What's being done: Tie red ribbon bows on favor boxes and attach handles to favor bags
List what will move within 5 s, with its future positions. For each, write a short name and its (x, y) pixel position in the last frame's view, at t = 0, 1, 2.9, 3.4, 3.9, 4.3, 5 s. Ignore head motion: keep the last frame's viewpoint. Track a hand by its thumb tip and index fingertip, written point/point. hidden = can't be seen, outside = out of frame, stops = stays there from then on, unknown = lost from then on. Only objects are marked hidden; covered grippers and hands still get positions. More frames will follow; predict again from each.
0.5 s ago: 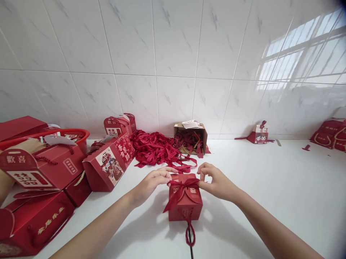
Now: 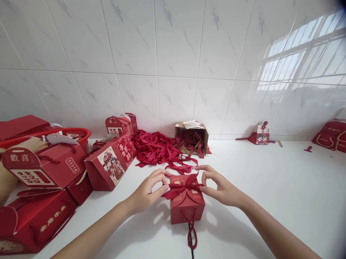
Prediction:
red favor box with bow and cord handles: (187, 200) (272, 158) stops
long red ribbon: hidden (190, 194) (190, 177) stops
red favor bag with wedding couple picture: (105, 168) (105, 168) (108, 166) (163, 162) (167, 163) (167, 159) (167, 159)
dark red handle strap: hidden hidden hidden hidden hidden (190, 151) (180, 168)
left hand: (168, 185)/(164, 191) (173, 189)/(178, 183) (105, 157)/(90, 149) (155, 154)/(145, 142) (164, 171)/(162, 162) (148, 156)/(138, 145) (178, 161)/(189, 155)
right hand: (202, 193)/(202, 188) (210, 186)/(211, 189) (217, 155)/(224, 145) (194, 153)/(193, 150) (187, 148)/(189, 144) (190, 139)/(189, 139) (187, 173)/(178, 171)

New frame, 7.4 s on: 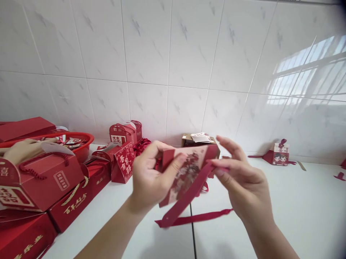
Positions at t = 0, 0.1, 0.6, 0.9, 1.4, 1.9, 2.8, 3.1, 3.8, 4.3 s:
red favor bag with wedding couple picture: (187, 173) (175, 164) (151, 157) (152, 157) (147, 157) (150, 159) stops
dark red handle strap: (188, 196) (204, 159) (212, 155) (199, 167) (221, 151) (213, 153) (210, 155) (209, 155) (214, 254) (209, 251)
left hand: (179, 153)/(171, 160) (169, 147)/(161, 153) (136, 137)/(119, 139) (139, 136)/(124, 142) (134, 136)/(115, 142) (134, 139)/(115, 141) (136, 140)/(119, 142) (138, 138)/(121, 142) (136, 138)/(119, 139) (134, 138)/(119, 137)
right hand: (217, 165)/(213, 161) (223, 158)/(218, 152) (221, 157)/(218, 137) (205, 167)/(195, 147) (223, 152)/(250, 135) (219, 154)/(242, 132) (216, 155)/(237, 132) (215, 156)/(234, 132) (221, 258)/(185, 187) outside/(183, 184)

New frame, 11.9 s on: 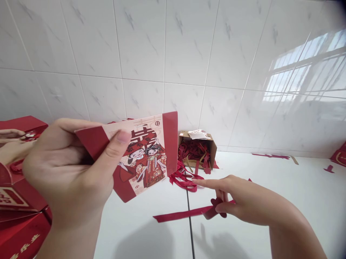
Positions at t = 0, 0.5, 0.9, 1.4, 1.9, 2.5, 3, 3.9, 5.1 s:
red favor bag with wedding couple picture: hidden hidden hidden (176, 169) (192, 174) (200, 172) (202, 175) (202, 171) (205, 177)
dark red handle strap: (215, 209) (215, 208) (211, 203) (191, 184) (201, 176) (194, 214) (188, 160) (181, 159) (190, 190)
right hand: (225, 206)/(195, 183) (223, 203)/(200, 183) (221, 199)/(202, 192) (217, 179)/(207, 186) (216, 173)/(208, 177) (212, 167)/(223, 151) (212, 158)/(220, 164) (199, 179)/(208, 181) (203, 187)/(213, 183)

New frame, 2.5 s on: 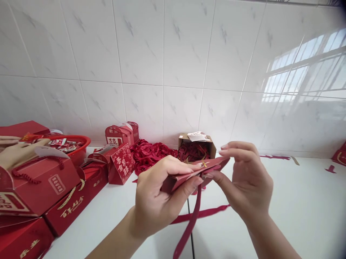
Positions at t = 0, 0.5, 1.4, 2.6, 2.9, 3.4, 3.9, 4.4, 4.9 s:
red favor bag with wedding couple picture: (197, 175) (201, 178) (200, 173) (203, 179) (202, 179) (197, 182) (198, 182) (198, 181) (193, 188)
dark red handle strap: (192, 216) (185, 162) (179, 162) (188, 193) (189, 185) (186, 178) (186, 179) (188, 183) (188, 163)
left hand: (197, 181)/(198, 178) (198, 182)/(191, 146) (170, 166)/(187, 158) (189, 189)/(201, 183) (186, 183)/(199, 176) (183, 178)/(194, 167) (187, 178)/(194, 167) (188, 188)/(193, 170) (190, 171)/(181, 160)
right hand: (210, 169)/(220, 154) (210, 160)/(218, 166) (198, 182)/(205, 184) (201, 190)/(211, 185) (200, 182)/(208, 167) (197, 178)/(194, 169) (200, 179)/(205, 180) (201, 184)/(206, 184) (196, 169)/(201, 172)

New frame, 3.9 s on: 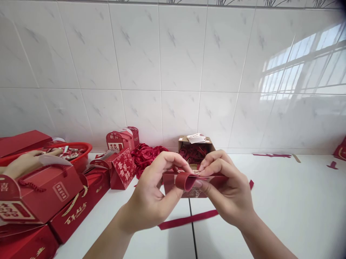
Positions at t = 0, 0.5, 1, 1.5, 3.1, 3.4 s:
red favor bag with wedding couple picture: (195, 183) (195, 183) (192, 189) (187, 200) (259, 171) (265, 169)
dark red handle strap: (185, 181) (188, 185) (187, 165) (187, 167) hidden (267, 150)
red floral favor bag with calligraphy: (123, 170) (123, 170) (123, 170) (123, 170) (126, 166) (154, 157)
left hand: (185, 180)/(190, 169) (186, 190)/(189, 172) (187, 173)/(179, 163) (181, 167)/(181, 165) (123, 156)/(112, 148) (142, 142)/(116, 124)
right hand: (197, 180)/(202, 181) (199, 186)/(203, 185) (194, 171)/(198, 174) (187, 178)/(193, 178) (255, 148)/(263, 144) (212, 148)/(215, 137)

